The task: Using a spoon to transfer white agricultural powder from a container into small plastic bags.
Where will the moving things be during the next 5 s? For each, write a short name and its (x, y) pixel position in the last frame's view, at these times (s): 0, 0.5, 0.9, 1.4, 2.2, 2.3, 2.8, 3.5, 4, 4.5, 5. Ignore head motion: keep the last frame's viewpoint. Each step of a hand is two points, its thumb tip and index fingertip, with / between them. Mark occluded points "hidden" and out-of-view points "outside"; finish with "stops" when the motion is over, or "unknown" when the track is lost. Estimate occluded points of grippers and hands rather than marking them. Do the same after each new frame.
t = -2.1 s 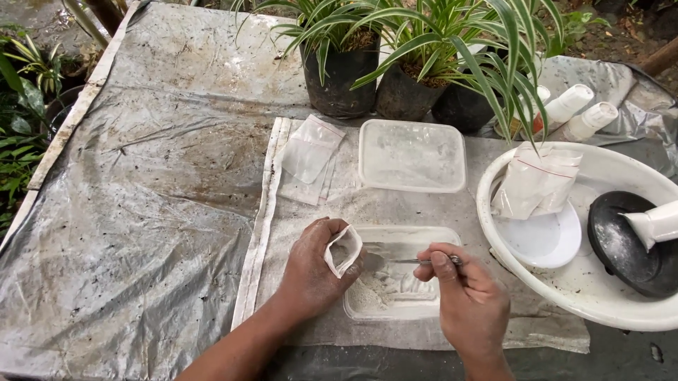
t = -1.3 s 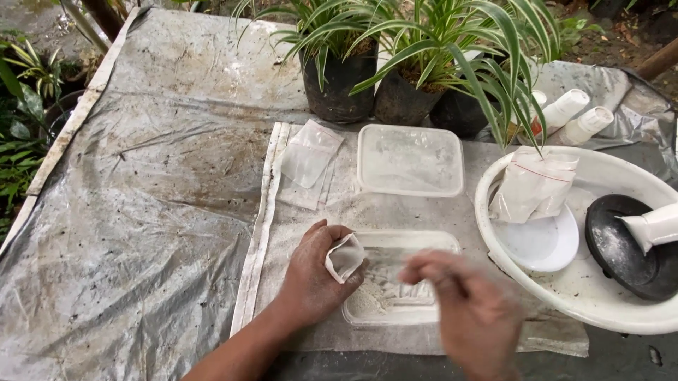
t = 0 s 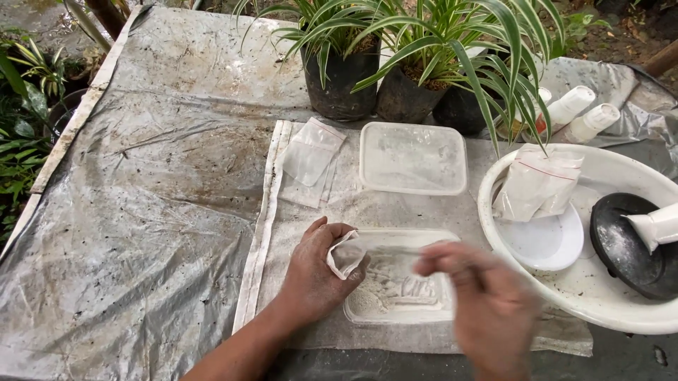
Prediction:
small plastic zip bag: (346, 255) (347, 255) (346, 254) (348, 256) (347, 255) (348, 256) (348, 256) (348, 256) (347, 256) (326, 259) (322, 253)
metal spoon: (400, 251) (412, 270) (433, 263) (417, 253) (436, 262) (449, 257) (444, 262) (449, 266) (449, 254) (488, 324) (488, 324)
left hand: (367, 261)/(352, 235) (366, 259)/(353, 240) (368, 261)/(352, 237) (368, 261)/(353, 239) (369, 262)/(352, 236) (370, 260)/(353, 237) (370, 263)/(353, 238) (368, 262)/(353, 237) (363, 272)/(356, 237) (325, 243)/(329, 245) (307, 238)/(312, 242)
right hand: (444, 262)/(431, 253) (444, 261)/(436, 257) (475, 248)/(469, 241) (471, 268)/(458, 258) (483, 244)/(476, 240) (505, 244)/(500, 238) (502, 267)/(494, 257) (500, 248)/(495, 245) (510, 264)/(501, 258) (482, 289)/(488, 283) (322, 278)/(337, 276)

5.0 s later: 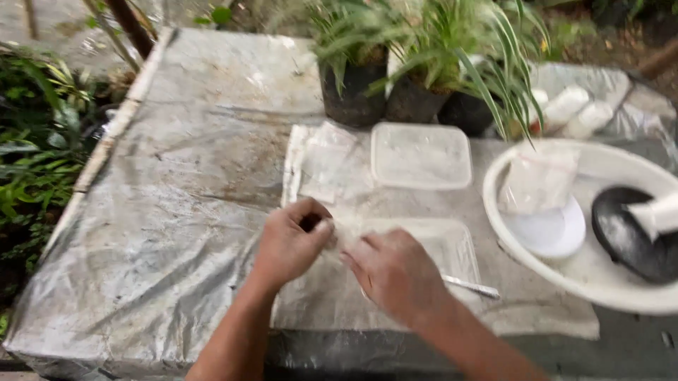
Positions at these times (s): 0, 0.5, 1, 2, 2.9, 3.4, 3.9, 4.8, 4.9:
small plastic zip bag: (339, 237) (333, 235) (342, 256) (340, 249) (347, 249) (345, 261) (344, 246) (354, 257) (354, 257)
metal spoon: (451, 280) (451, 280) (451, 280) (451, 280) (451, 280) (451, 280) (443, 265) (431, 236) (425, 227)
left hand: (325, 225)/(329, 228) (318, 221)/(319, 232) (328, 244)/(321, 260) (329, 248)/(317, 261) (339, 232)/(338, 238) (369, 272)/(357, 248) (365, 252)/(355, 234) (374, 262)/(361, 238) (368, 265)/(360, 237)
right hand: (340, 258)/(353, 257) (342, 250)/(356, 255) (367, 260)/(376, 278) (349, 271)/(367, 280) (352, 272)/(360, 275) (416, 283)/(414, 254) (471, 287)/(451, 279) (441, 243)/(451, 244) (439, 230)/(451, 238)

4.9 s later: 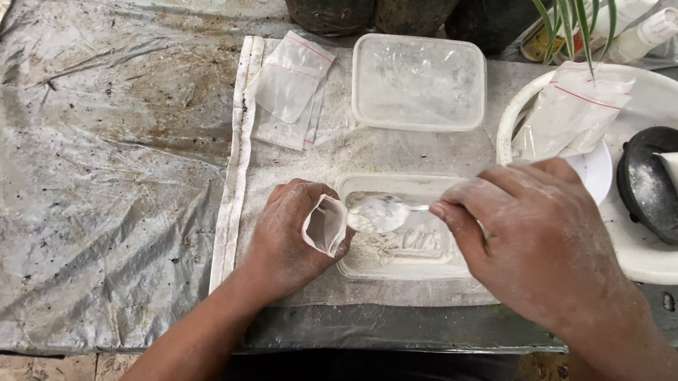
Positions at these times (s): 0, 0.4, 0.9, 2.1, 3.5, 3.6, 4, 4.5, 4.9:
metal spoon: (422, 208) (383, 224) (422, 230) (420, 223) (429, 219) (418, 215) (399, 231) (399, 227) (424, 226)
left hand: (345, 234)/(334, 201) (351, 235)/(339, 206) (352, 241)/(338, 212) (353, 246)/(341, 214) (355, 245)/(339, 213) (354, 246)/(339, 215) (355, 244)/(340, 213) (359, 248)/(339, 206) (357, 248)/(334, 223)
right hand: (440, 200)/(455, 210) (407, 232)/(406, 225) (428, 231)/(444, 230) (433, 238)/(445, 219) (435, 222)/(461, 231) (427, 223)/(443, 214) (404, 234)/(423, 228) (410, 236)/(443, 219) (447, 242)/(444, 222)

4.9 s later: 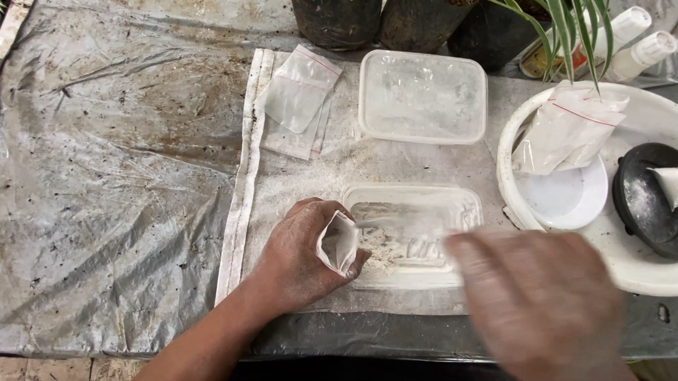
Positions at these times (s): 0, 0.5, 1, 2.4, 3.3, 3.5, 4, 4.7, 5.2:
metal spoon: (432, 235) (441, 243) (425, 243) (460, 258) (450, 263) (442, 267) (406, 258) (423, 251) (406, 261)
right hand: (455, 251)/(453, 231) (454, 264)/(450, 238) (434, 274)/(420, 254) (514, 273)/(502, 265) (487, 269)/(469, 264) (475, 270)/(457, 265) (439, 282)/(426, 284) (451, 248)/(437, 243) (445, 282)/(429, 285)

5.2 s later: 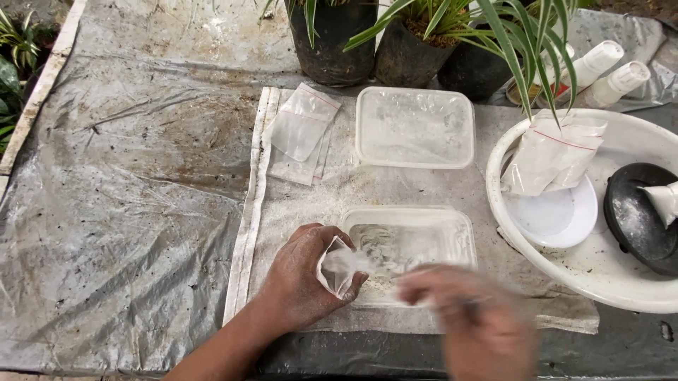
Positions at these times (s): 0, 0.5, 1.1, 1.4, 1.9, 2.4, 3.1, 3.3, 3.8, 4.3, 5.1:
metal spoon: (396, 278) (411, 267) (389, 280) (438, 262) (430, 263) (419, 264) (430, 256) (418, 233) (412, 260) (380, 259) (447, 267)
right hand: (432, 297)/(418, 300) (435, 270)/(420, 264) (427, 297)/(410, 288) (477, 271)/(455, 264) (468, 255)/(455, 254) (468, 284)/(445, 271) (476, 264)/(462, 258) (447, 239)/(439, 235) (444, 254)/(430, 255) (452, 288)/(414, 292) (482, 259)/(468, 257)

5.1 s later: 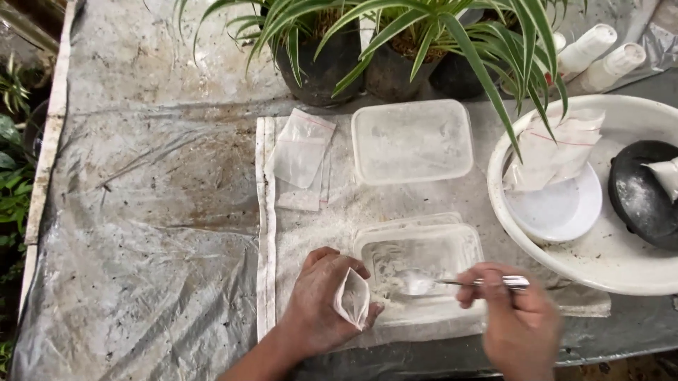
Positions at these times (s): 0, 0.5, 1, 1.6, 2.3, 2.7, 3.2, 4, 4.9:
small plastic zip bag: (352, 298) (358, 294) (351, 297) (350, 296) (353, 296) (353, 296) (350, 301) (346, 312) (434, 286)
metal spoon: (458, 283) (394, 316) (417, 272) (439, 298) (424, 274) (435, 300) (438, 290) (500, 328) hidden
left hand: (383, 308)/(365, 278) (386, 306)/(366, 269) (382, 303)/(363, 275) (384, 308)/(363, 267) (381, 311)/(368, 274) (385, 313)/(370, 267) (359, 297)/(359, 272) (316, 298)/(319, 310) (392, 268)/(393, 281)
right hand: (490, 274)/(476, 271) (415, 348)/(400, 330) (437, 271)/(424, 269) (484, 296)/(453, 293) (449, 262)/(437, 267) (479, 309)/(461, 306) (459, 302)/(452, 301) (377, 338)/(371, 335) (476, 299)/(458, 288)

